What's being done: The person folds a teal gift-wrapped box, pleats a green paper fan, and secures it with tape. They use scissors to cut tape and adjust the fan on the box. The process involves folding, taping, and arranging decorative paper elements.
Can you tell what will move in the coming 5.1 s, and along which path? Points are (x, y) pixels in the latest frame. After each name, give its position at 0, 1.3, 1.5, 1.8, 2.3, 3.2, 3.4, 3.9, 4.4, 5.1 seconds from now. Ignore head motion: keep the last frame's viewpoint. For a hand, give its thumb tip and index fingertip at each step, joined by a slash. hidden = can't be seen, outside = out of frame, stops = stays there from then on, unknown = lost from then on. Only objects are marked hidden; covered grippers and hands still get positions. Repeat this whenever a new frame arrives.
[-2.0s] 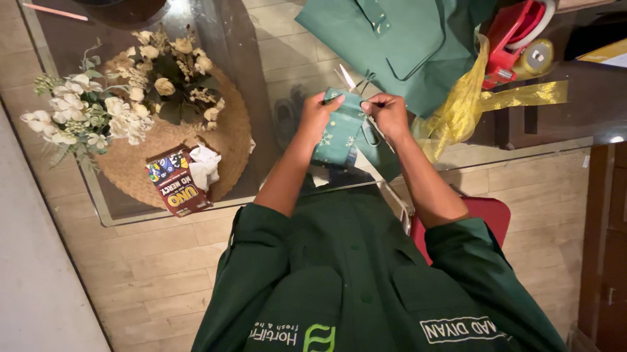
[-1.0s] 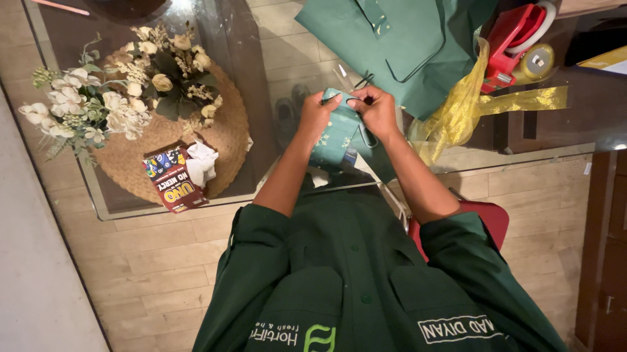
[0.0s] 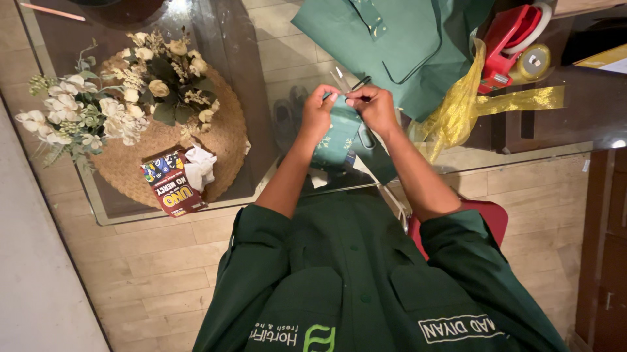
teal snowflake gift-wrapped box: (338, 132) (404, 122) (411, 125) (406, 125) (397, 122) (415, 111) (414, 107) (414, 103) (418, 100) (417, 99)
left hand: (335, 95)/(337, 96) (430, 99)/(427, 97) (441, 98)/(440, 96) (433, 99)/(430, 97) (421, 94)/(420, 92) (431, 80)/(428, 81) (427, 77)/(424, 79) (425, 74)/(424, 73) (431, 76)/(427, 72) (427, 80)/(425, 77)
right hand: (349, 101)/(349, 95) (475, 81)/(472, 83) (464, 71)/(456, 75) (466, 74)/(459, 76) (446, 93)/(443, 97) (447, 82)/(457, 72) (443, 80)/(467, 56) (436, 75)/(462, 62) (439, 73)/(470, 60) (450, 73)/(467, 61)

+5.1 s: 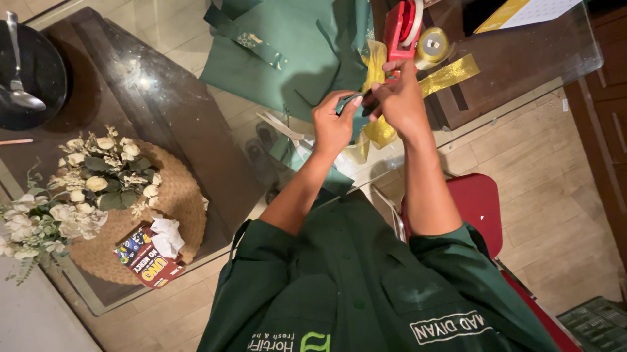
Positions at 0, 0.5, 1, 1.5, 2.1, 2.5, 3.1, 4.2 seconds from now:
teal snowflake gift-wrapped box: (356, 115) (355, 120) (347, 122) (348, 119) (348, 117) (347, 119) (344, 124) (287, 141)
left hand: (357, 96)/(355, 94) (355, 93)/(353, 93) (347, 88)/(348, 93) (347, 90)/(348, 91) (351, 92)/(347, 90) (348, 95)/(344, 95) (350, 101)/(345, 91) (292, 152)/(278, 147)
right hand: (376, 84)/(388, 68) (369, 99)/(382, 67) (356, 94)/(364, 91) (356, 93)/(361, 82) (357, 96)/(362, 89) (355, 97)/(361, 90) (358, 89)/(363, 90) (295, 138)/(300, 122)

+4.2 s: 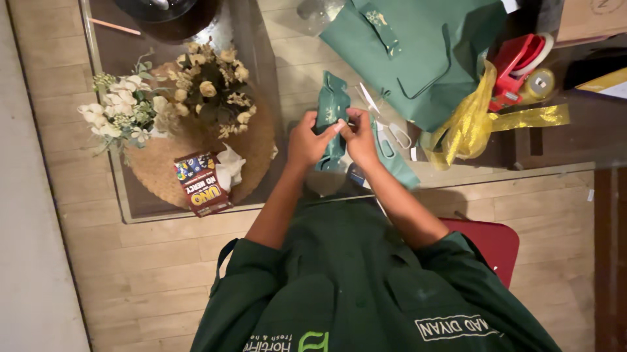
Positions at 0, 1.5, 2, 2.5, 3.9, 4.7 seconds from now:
teal snowflake gift-wrapped box: (332, 119) (338, 131) (333, 133) (328, 124) (310, 124) (278, 131)
teal paper offcut: (396, 164) (396, 164) (396, 164) (396, 164) (396, 164) (389, 151)
left hand: (336, 129)/(323, 121) (323, 147)/(317, 132) (310, 159)/(307, 154) (306, 153)/(303, 150) (283, 142)/(257, 128) (372, 177)/(369, 150)
right hand: (339, 121)/(347, 109) (347, 134)/(358, 123) (339, 158)/(345, 147) (340, 156)/(341, 154) (349, 149)/(353, 140) (379, 153)/(380, 132)

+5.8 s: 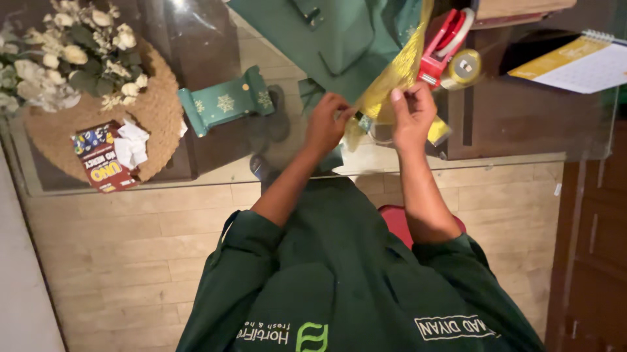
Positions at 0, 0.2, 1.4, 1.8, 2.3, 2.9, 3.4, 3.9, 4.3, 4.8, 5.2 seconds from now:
teal snowflake gift-wrapped box: (226, 102) (226, 102) (226, 102) (226, 102) (226, 102) (226, 102) (226, 102) (226, 102) (226, 102) (243, 95) (243, 102)
pleated green paper fan: hidden hidden hidden hidden outside outside outside (252, 64) (239, 76) (232, 62) (232, 62)
gold ribbon: (390, 88) (352, 90) (359, 106) stops
large green wrapping paper sheet: (328, 37) (328, 37) (335, 27) (342, 22) outside outside outside (274, 16) stops
left hand: (353, 112)/(348, 106) (340, 108)/(335, 78) (317, 124)/(313, 109) (332, 114)/(324, 97) (298, 74)/(285, 66) (278, 73)/(274, 58) (293, 73)/(292, 55) (266, 90)/(257, 83) (251, 98)/(240, 96) (251, 103)/(244, 98) (254, 118)/(242, 94)
right hand: (395, 91)/(399, 92) (353, 95)/(351, 89) (383, 65)/(409, 52) (399, 53)/(404, 51) (330, 64)/(331, 56) outside outside (271, 82)/(266, 78) (252, 89)/(255, 73) (264, 91)/(269, 87) (266, 79)/(262, 75)

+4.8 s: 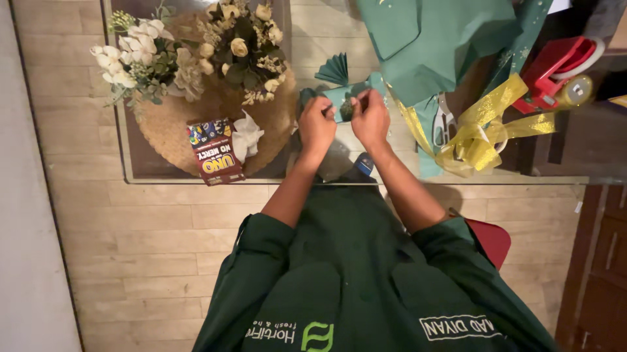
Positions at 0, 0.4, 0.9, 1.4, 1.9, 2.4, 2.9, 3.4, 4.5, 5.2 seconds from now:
teal snowflake gift-wrapped box: (340, 103) (337, 110) (338, 102) (337, 108) (348, 109) (349, 108) (354, 91) (357, 77) (363, 88) (365, 101)
pleated green paper fan: (335, 70) (335, 70) (315, 53) (339, 91) (350, 101) (352, 101) (338, 74) (331, 65) (329, 59) (337, 58)
left hand: (335, 110)/(329, 104) (335, 125)/(329, 100) (327, 127)/(312, 99) (321, 122)/(303, 105) (319, 119)/(316, 113) (317, 110)/(316, 109) (341, 91)/(341, 90) (341, 82)/(341, 78) (346, 76)/(342, 77) (346, 78)/(343, 76)
right hand: (355, 100)/(360, 96) (351, 87)/(348, 82) (320, 75)/(324, 58) (351, 105)/(354, 98) (356, 117)/(362, 103) (355, 118)/(365, 114) (352, 89)/(362, 86) (350, 80)/(349, 71) (355, 63)/(357, 50) (373, 65)/(373, 72)

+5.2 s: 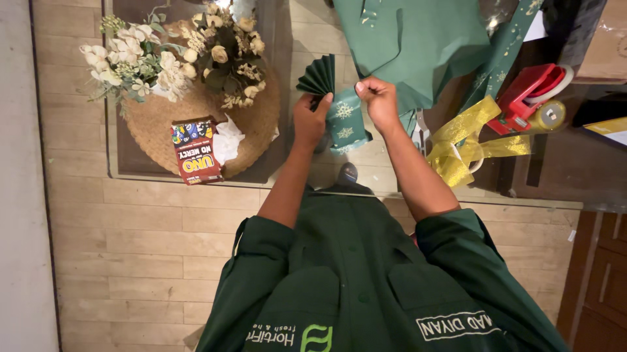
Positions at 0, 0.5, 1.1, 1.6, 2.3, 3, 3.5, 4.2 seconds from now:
teal snowflake gift-wrapped box: (346, 119) (349, 124) (341, 137) (338, 139) (335, 131) stops
pleated green paper fan: (318, 77) (326, 94) (348, 117) (345, 122) (336, 113) (328, 104) (335, 105) (333, 99)
large green wrapping paper sheet: (411, 49) (411, 49) (411, 49) (411, 49) (411, 49) (407, 63) (411, 59) (404, 43)
left hand: (329, 97)/(327, 94) (332, 113)/(328, 110) (336, 131)/(332, 127) (336, 140)/(335, 127) (333, 136)/(331, 126) (331, 130)/(327, 124) (336, 127)/(333, 124) (335, 117)/(325, 113)
right hand: (357, 85)/(356, 91) (362, 84)/(360, 86) (365, 128)/(366, 104) (352, 123)/(357, 109) (354, 139)/(361, 130) (403, 120)/(425, 118) (387, 119)/(394, 116) (460, 58)/(465, 47)

